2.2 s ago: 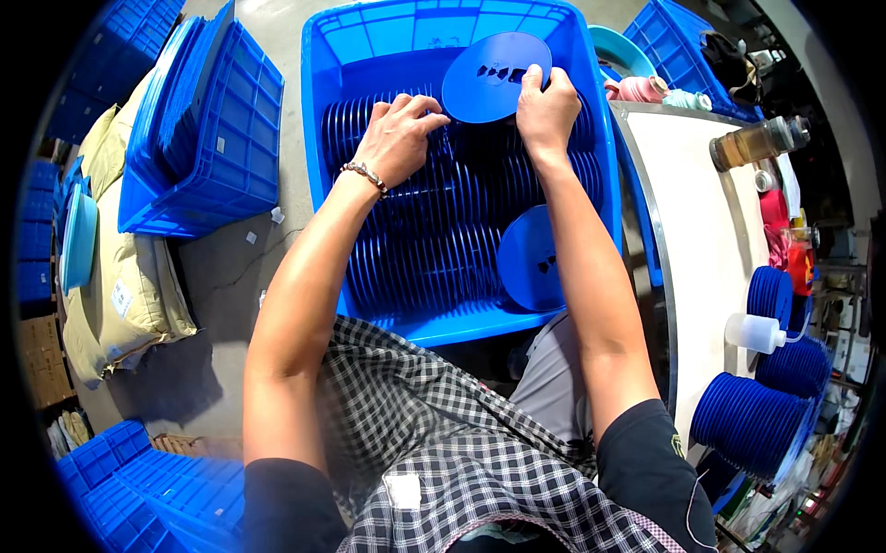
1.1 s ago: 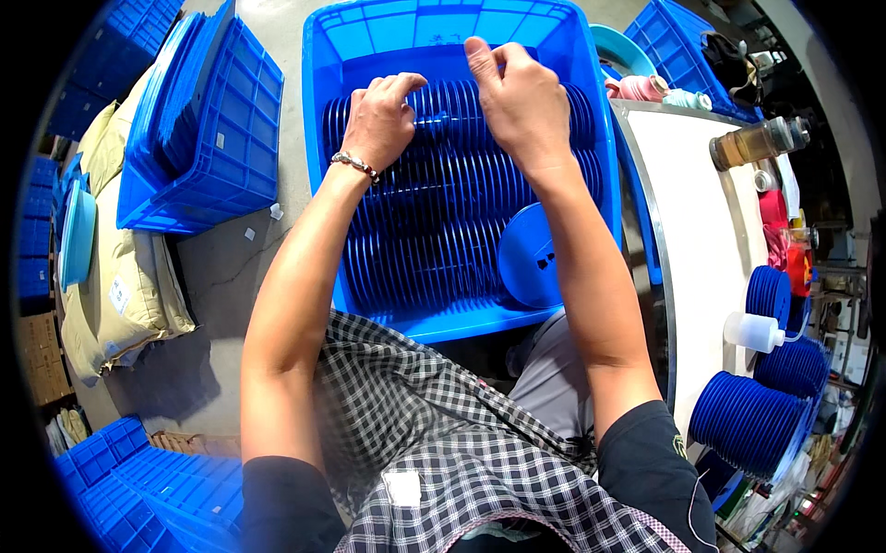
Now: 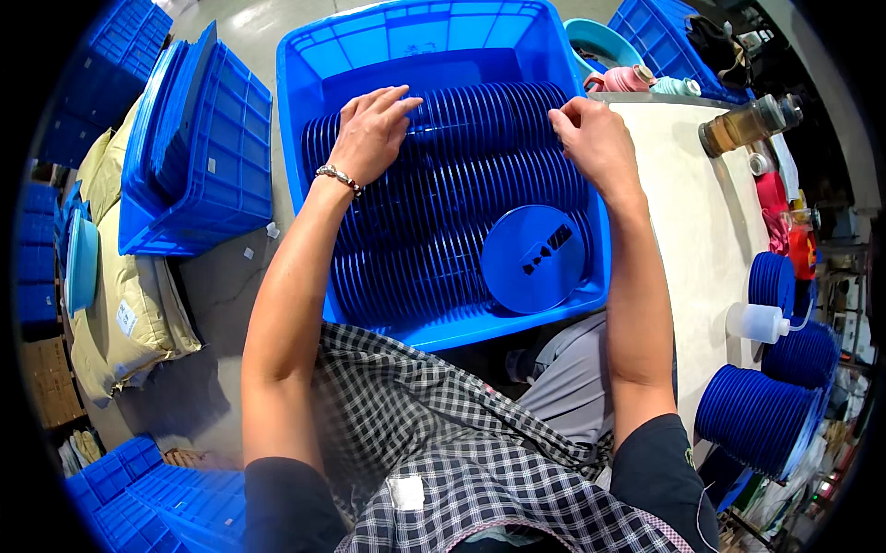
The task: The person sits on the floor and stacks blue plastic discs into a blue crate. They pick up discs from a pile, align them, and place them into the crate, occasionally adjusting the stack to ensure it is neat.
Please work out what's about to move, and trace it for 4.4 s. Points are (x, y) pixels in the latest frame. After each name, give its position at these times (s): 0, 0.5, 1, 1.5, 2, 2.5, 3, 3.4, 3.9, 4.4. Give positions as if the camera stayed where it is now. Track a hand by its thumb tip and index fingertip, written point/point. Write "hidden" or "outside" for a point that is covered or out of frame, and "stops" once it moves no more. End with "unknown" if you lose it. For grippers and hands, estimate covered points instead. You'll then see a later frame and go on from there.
blue plastic disc: hidden hidden hidden hidden hidden (451, 82) (629, 80) (595, 93) (534, 91) (525, 103)
left hand: (407, 118)/(417, 104) (407, 118)/(411, 112) (433, 147)/(422, 136) (426, 134)/(423, 134) (434, 131)/(422, 137) (427, 48)/(414, 67) (484, 121)/(506, 106) (473, 130)/(498, 115) stops
right hand: (553, 114)/(562, 123) (545, 161)/(554, 163) (541, 159)/(554, 159) (548, 146)/(560, 151) (582, 115)/(586, 126) (553, 101)/(560, 98) (652, 70)/(650, 71) (610, 77)/(612, 82) (543, 84)/(559, 86) (530, 90)/(548, 91)

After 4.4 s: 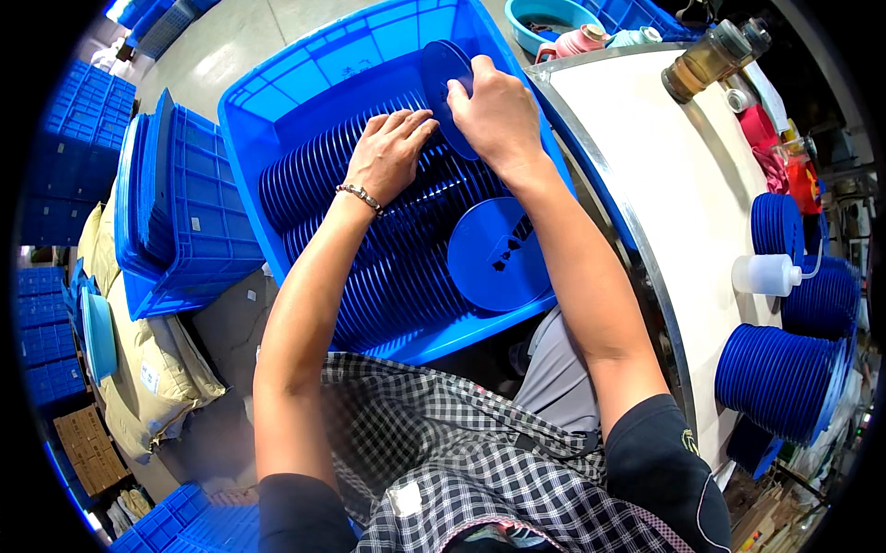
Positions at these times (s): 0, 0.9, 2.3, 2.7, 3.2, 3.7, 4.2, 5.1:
blue plastic disc: (501, 254) (499, 254) (386, 119) (365, 128) (376, 122) (388, 118) (367, 163) hidden
left hand: (416, 142)/(434, 119) (330, 173)/(332, 161) (336, 173)/(358, 147) (338, 175)/(358, 149) (341, 172)/(363, 146) (341, 172)/(363, 147) (342, 175)/(364, 146) (340, 143)/(337, 116)
right hand: (453, 85)/(474, 80) (507, 208)/(516, 187) (417, 82)/(426, 78) (425, 81)/(407, 78) (422, 69)/(414, 75) (433, 67)/(427, 72) (373, 123)/(349, 124) (455, 80)/(435, 75)

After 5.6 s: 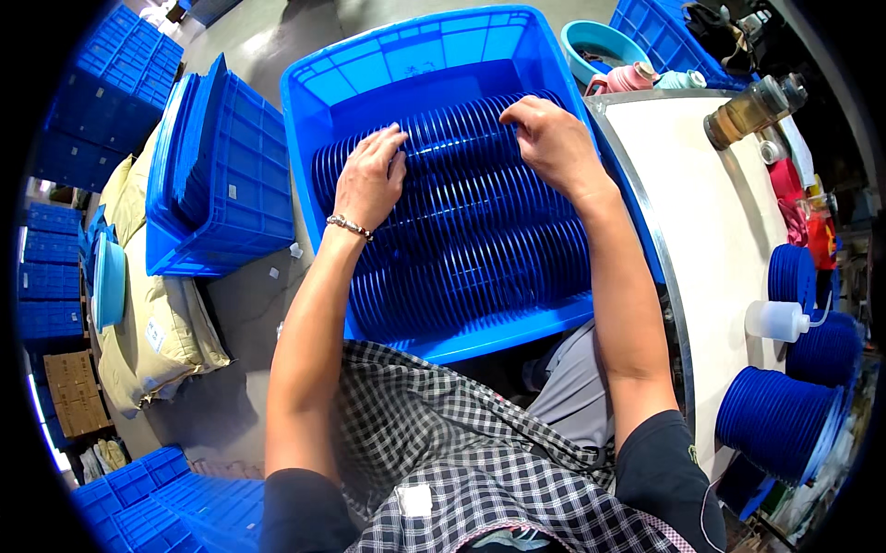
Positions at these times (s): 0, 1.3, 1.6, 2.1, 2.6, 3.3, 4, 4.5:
left hand: (404, 158)/(404, 138) (467, 204)/(438, 157) (460, 188)/(423, 145) (455, 187)/(418, 144) (453, 184)/(416, 139) (380, 174)/(358, 148) (376, 176)/(342, 144) (353, 171)/(320, 147)
right hand: (521, 121)/(509, 119) (510, 129)/(500, 126) (508, 132)/(498, 130) (506, 134)/(495, 131) (501, 134)/(491, 131) (368, 228)/(374, 174) (578, 264)/(589, 252) (618, 310)/(633, 292)

